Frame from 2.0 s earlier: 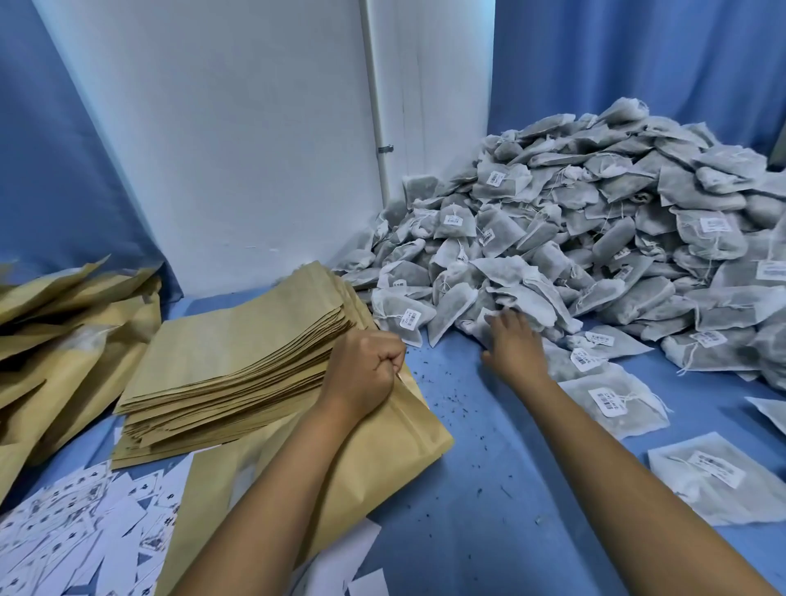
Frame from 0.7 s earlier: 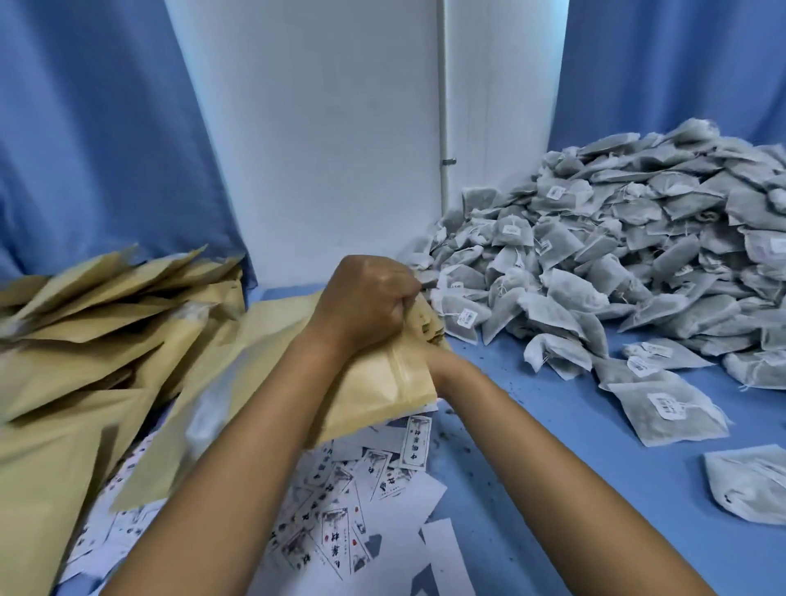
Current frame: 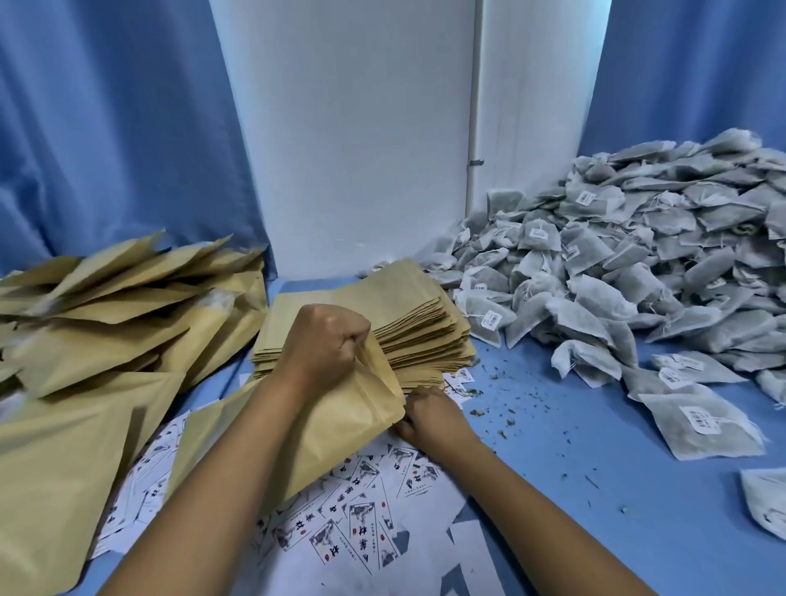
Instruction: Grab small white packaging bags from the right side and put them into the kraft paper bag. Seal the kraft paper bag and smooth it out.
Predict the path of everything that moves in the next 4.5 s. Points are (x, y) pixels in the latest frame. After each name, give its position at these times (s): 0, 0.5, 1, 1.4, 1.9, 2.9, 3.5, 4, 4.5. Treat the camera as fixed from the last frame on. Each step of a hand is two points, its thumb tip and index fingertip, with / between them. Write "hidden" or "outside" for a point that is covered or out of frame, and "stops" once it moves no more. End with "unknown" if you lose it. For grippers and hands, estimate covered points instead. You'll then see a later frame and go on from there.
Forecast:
kraft paper pouch with window: (309, 433) (308, 444) (318, 460) (311, 455) (308, 460) (366, 293) (390, 330) (389, 333) (385, 339)
left hand: (346, 338)/(350, 344) (351, 347)/(353, 358) (373, 352)/(371, 366) (359, 350)/(363, 365) (363, 354)/(363, 370) (351, 345)/(291, 330) (374, 396)/(374, 392) (370, 398)/(369, 393) (371, 402)/(370, 396)
right hand: (398, 421)/(409, 430) (425, 430)/(413, 431) (371, 392)/(362, 399) (370, 417)/(368, 425) (355, 382)/(346, 380) (433, 318)/(431, 311) (453, 361)/(455, 364) (423, 372)/(434, 387) (411, 379)/(418, 387)

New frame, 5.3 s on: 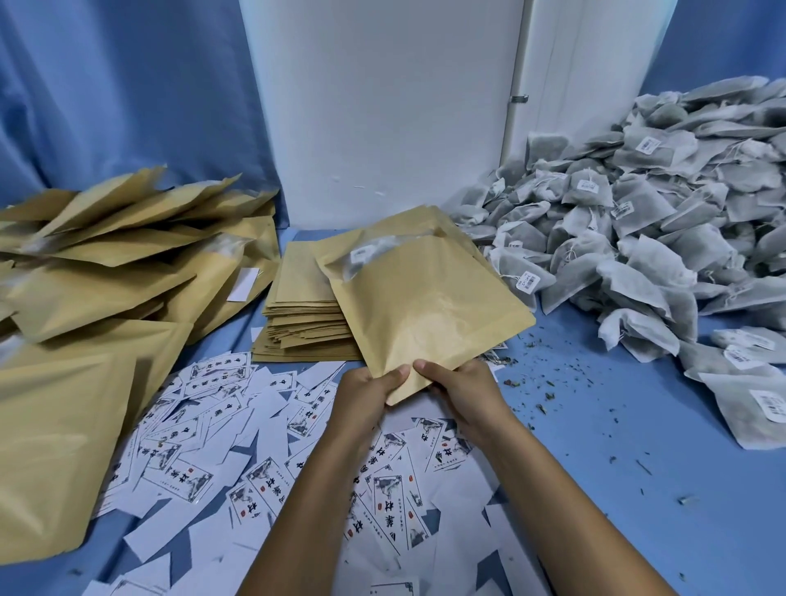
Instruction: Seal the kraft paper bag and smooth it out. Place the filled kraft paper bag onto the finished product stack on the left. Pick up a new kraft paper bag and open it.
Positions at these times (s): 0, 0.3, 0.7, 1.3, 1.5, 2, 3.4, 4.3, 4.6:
kraft paper pouch with window: (421, 307) (425, 306) (421, 299) (394, 293) (313, 257) outside stops
kraft paper pouch with window: (301, 273) (301, 273) (301, 273) (301, 273) (301, 273) (301, 273) (363, 260) (360, 267) (397, 328)
left hand: (410, 366)/(414, 367) (406, 365)/(411, 379) (380, 369)/(379, 387) (334, 347)/(332, 326) (266, 330)/(272, 304) (35, 319)/(54, 327) (297, 317)/(301, 314) (375, 306)/(387, 297) (428, 397)/(439, 377)
right hand: (416, 362)/(446, 390) (411, 366)/(409, 374) (474, 343)/(479, 342) (478, 323)/(466, 307) (423, 301)/(428, 279) (176, 303)/(166, 305) (384, 272)/(404, 269) (487, 338)/(478, 350) (476, 309)/(470, 312)

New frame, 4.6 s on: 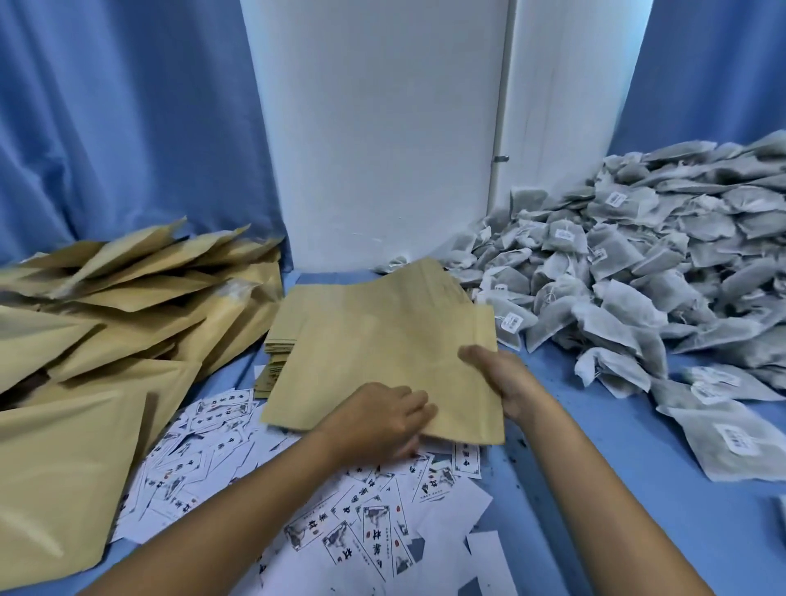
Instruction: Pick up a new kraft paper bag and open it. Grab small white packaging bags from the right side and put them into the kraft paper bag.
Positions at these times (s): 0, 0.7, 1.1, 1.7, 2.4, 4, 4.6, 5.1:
kraft paper pouch with window: (387, 366) (372, 458) (365, 456) (362, 459) (376, 465) (457, 428) (472, 425) (461, 421)
bunch of white sachets: (612, 367) (612, 367) (612, 367) (612, 367) (612, 367) (612, 367) (602, 337) (567, 343)
left hand: (414, 431)/(425, 412) (460, 385)/(453, 426) (455, 385)/(453, 421) (435, 404)/(444, 425) (458, 422)/(472, 421) (542, 339)/(538, 346) (528, 352)/(526, 365) (514, 337)/(517, 349)
right hand: (459, 349)/(455, 351) (462, 396)/(453, 400) (454, 398)/(449, 404) (451, 429)/(449, 419) (478, 410)/(485, 418) (511, 357)/(506, 349) (586, 355)/(609, 327) (571, 361)/(549, 349)

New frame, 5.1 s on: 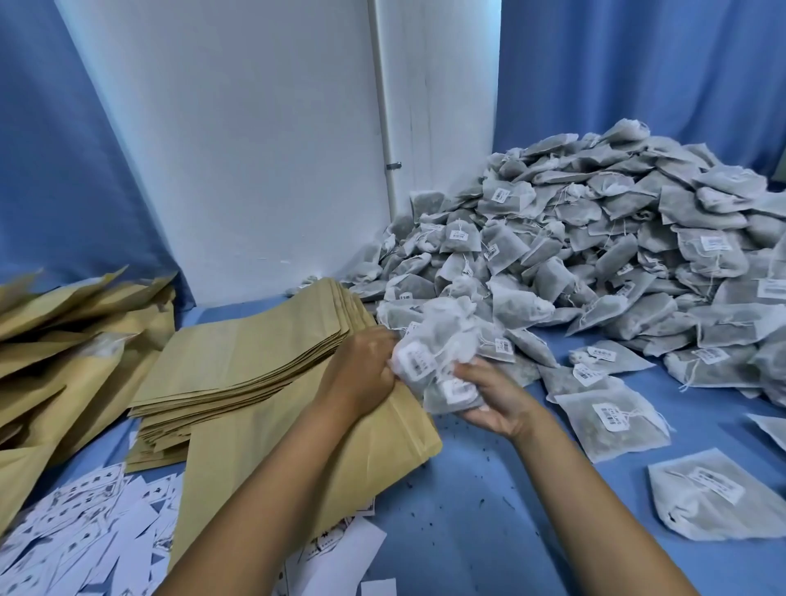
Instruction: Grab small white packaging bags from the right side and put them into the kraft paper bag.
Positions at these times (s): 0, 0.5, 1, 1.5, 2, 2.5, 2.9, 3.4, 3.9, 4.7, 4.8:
kraft paper pouch with window: (332, 465) (324, 472) (340, 477) (346, 463) (351, 466) (364, 470) (350, 463) (247, 442) (217, 486) (201, 506) (201, 507)
bunch of white sachets: (516, 350) (516, 350) (516, 350) (516, 350) (508, 328) (523, 321) (490, 333) hidden hidden hidden hidden
white printed label card: hidden hidden hidden hidden hidden hidden hidden hidden (341, 500) (366, 478) (366, 472)
left hand: (387, 359)/(390, 371) (382, 359)/(384, 374) (396, 370)/(399, 383) (396, 377)/(399, 388) (395, 383)/(399, 390) (405, 382)/(408, 396) (386, 366)/(390, 380) (367, 383)/(368, 395) (291, 363)/(299, 378) (255, 395)/(260, 411) (256, 397)/(260, 411)
right hand: (438, 377)/(425, 364) (395, 408)/(398, 420) (400, 408)/(392, 410) (489, 367)/(519, 323) (526, 344)/(516, 340) (501, 371)/(507, 327) (488, 341)/(482, 330) (365, 395)/(345, 405) (289, 404)/(287, 423) (359, 514)/(343, 458) (356, 495)/(344, 455)

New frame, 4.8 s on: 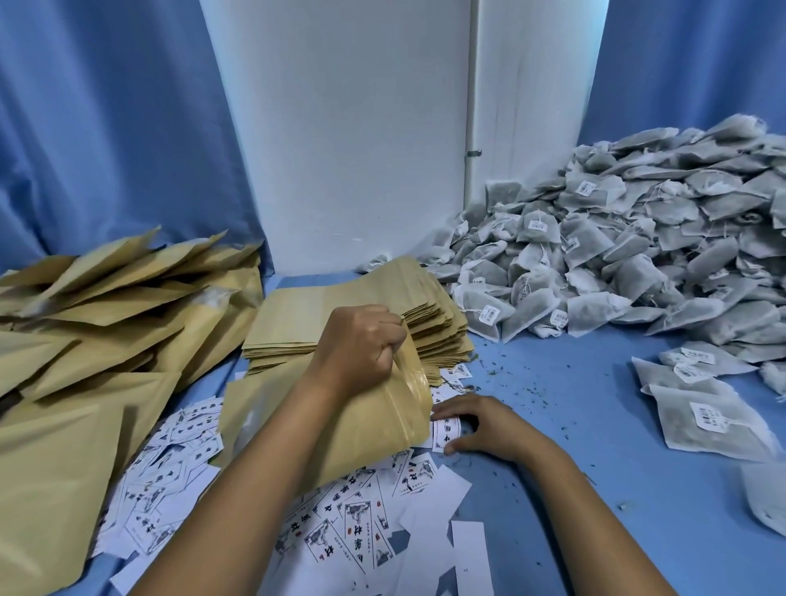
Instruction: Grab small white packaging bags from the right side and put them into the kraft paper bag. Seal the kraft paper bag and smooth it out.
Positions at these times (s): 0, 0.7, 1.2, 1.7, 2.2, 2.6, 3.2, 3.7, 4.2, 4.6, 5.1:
kraft paper pouch with window: (334, 428) (347, 443) (321, 408) (393, 305) (391, 331) (382, 336) (379, 338) (385, 336) stops
left hand: (381, 344)/(381, 357) (399, 355)/(400, 367) (433, 368)/(435, 382) (366, 337)/(359, 345) (380, 390)/(376, 390) (378, 402)/(372, 399) (372, 398)/(369, 393) (378, 399)/(380, 390) (381, 399)/(383, 388) stops
right hand: (440, 451)/(427, 415) (403, 395)/(388, 401) (406, 325)/(409, 343) (447, 297)/(445, 292) (452, 349)/(463, 353) (463, 352)/(467, 364) (444, 362)/(458, 366) (438, 368)/(446, 375) (424, 374)/(431, 385) (419, 374)/(424, 377) (402, 386)/(404, 383)

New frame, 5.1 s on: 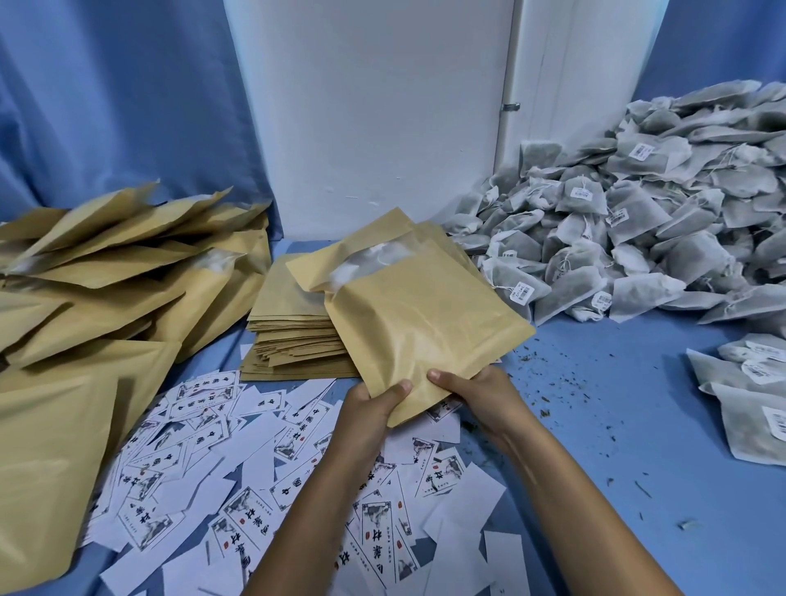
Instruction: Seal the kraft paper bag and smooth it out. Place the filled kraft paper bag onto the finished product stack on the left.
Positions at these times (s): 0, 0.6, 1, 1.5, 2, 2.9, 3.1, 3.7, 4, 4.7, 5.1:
kraft paper pouch with window: (415, 317) (413, 316) (415, 316) (417, 318) (421, 313) (293, 261) (162, 213) (6, 255) stops
kraft paper pouch with window: (282, 292) (282, 292) (282, 292) (282, 292) (282, 292) (282, 292) (282, 292) (350, 282) (337, 301) (409, 490) (401, 481)
left hand: (410, 383)/(410, 373) (409, 393)/(411, 386) (409, 393)/(416, 390) (399, 390)/(405, 388) (376, 383)/(388, 385) (222, 328)/(233, 321) (69, 297)/(85, 291) (233, 322)/(245, 340) (273, 345)/(257, 346) (247, 394)/(238, 383) (539, 397)/(503, 419)
right hand: (429, 373)/(431, 369) (420, 380)/(424, 386) (411, 388)/(412, 381) (449, 358)/(453, 360) (510, 340)/(509, 369) (380, 296)/(360, 292) (247, 252)/(234, 252) (314, 338)/(324, 328) (318, 373)/(319, 370) (477, 386)/(470, 386) (503, 369)/(484, 380)

